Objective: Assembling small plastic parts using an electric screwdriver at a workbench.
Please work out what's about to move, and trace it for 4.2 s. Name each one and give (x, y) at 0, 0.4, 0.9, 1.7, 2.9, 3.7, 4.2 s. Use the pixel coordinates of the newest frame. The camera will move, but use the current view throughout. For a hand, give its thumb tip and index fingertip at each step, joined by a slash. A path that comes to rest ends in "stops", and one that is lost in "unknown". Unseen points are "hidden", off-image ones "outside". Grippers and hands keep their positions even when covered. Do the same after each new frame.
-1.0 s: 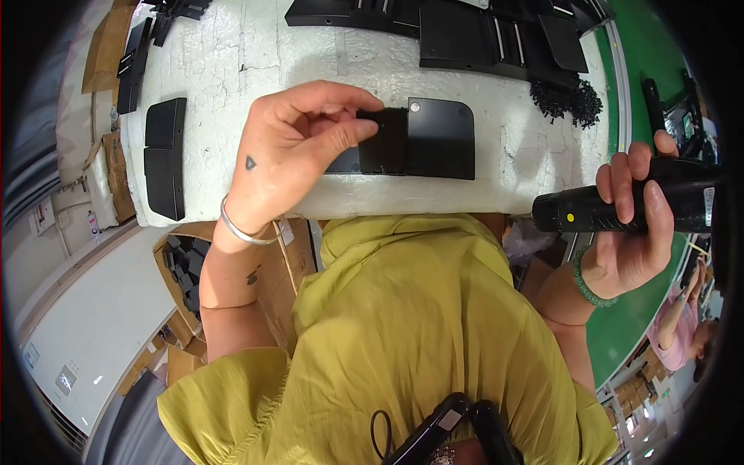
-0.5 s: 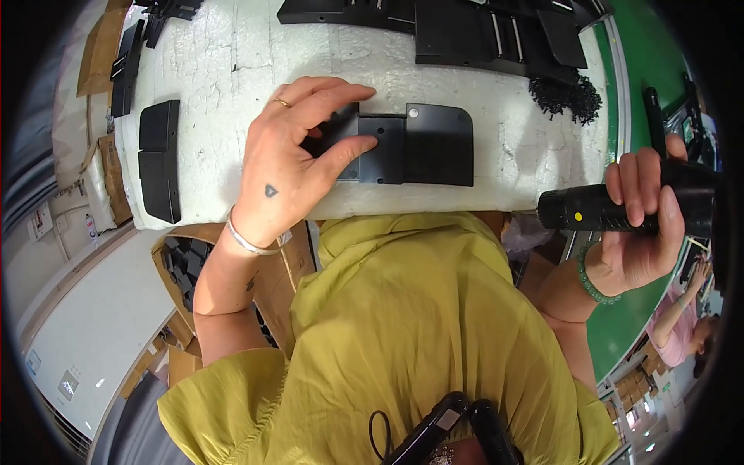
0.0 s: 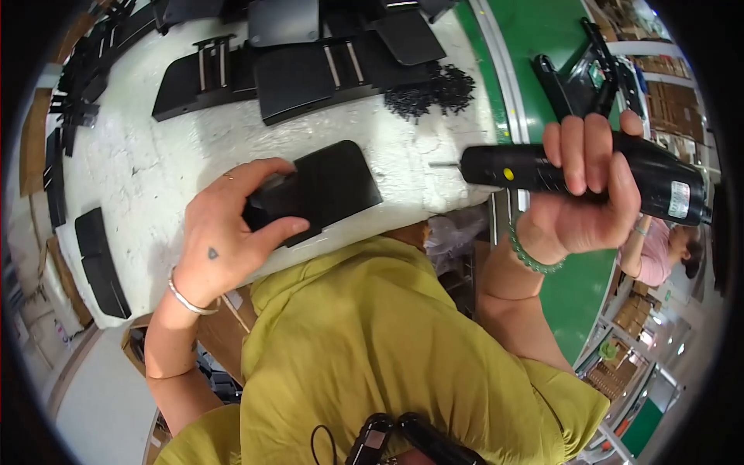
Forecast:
black electric screwdriver: (587, 174) (564, 123) (612, 181) (573, 239) (339, 273) (604, 135) (604, 130)
flat black plastic base plate: (305, 198) (344, 189) (352, 202) (352, 202) (348, 192) (319, 178) (329, 174)
small black plastic cover piece: (295, 206) (331, 194) hidden hidden (347, 193) (309, 185) (321, 180)
left hand: (301, 227)/(286, 174) (342, 216)/(333, 159) (406, 142)/(429, 128) (372, 168)/(390, 135) (343, 198)/(330, 159) (296, 190)/(284, 143) (332, 197)/(326, 154)
right hand: (623, 171)/(631, 103) (566, 100)/(573, 64) (656, 194)/(682, 127) (613, 309)/(683, 252) (371, 289)/(298, 241) (599, 105)/(618, 81) (593, 96)/(609, 85)

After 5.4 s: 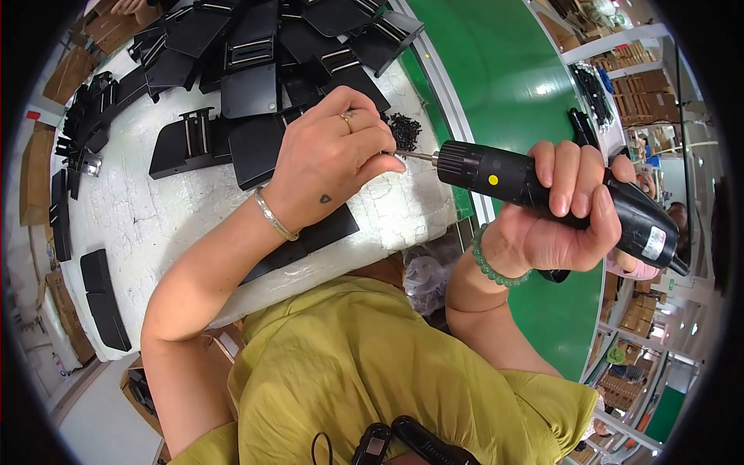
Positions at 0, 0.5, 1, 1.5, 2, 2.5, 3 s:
black electric screwdriver: (560, 198) (582, 280) (582, 285) (574, 268) (538, 252) (500, 240) (441, 252)
flat black plastic base plate: (300, 242) (300, 242) (300, 242) (303, 248) (286, 245) (269, 221) hidden
small black plastic cover piece: (291, 249) hidden hidden hidden (300, 246) (275, 222) hidden
left hand: (394, 169)/(387, 147) (388, 206)/(386, 190) (345, 191)/(353, 181) (329, 195)/(346, 187) (301, 222)/(299, 192) (270, 227)/(255, 188) (274, 224)/(256, 190)
right hand: (606, 204)/(627, 165) (573, 325)/(642, 280) (517, 270)/(582, 240) (500, 311)/(557, 225) (464, 266)/(499, 199) (426, 275)/(445, 204) (360, 280)/(391, 231)

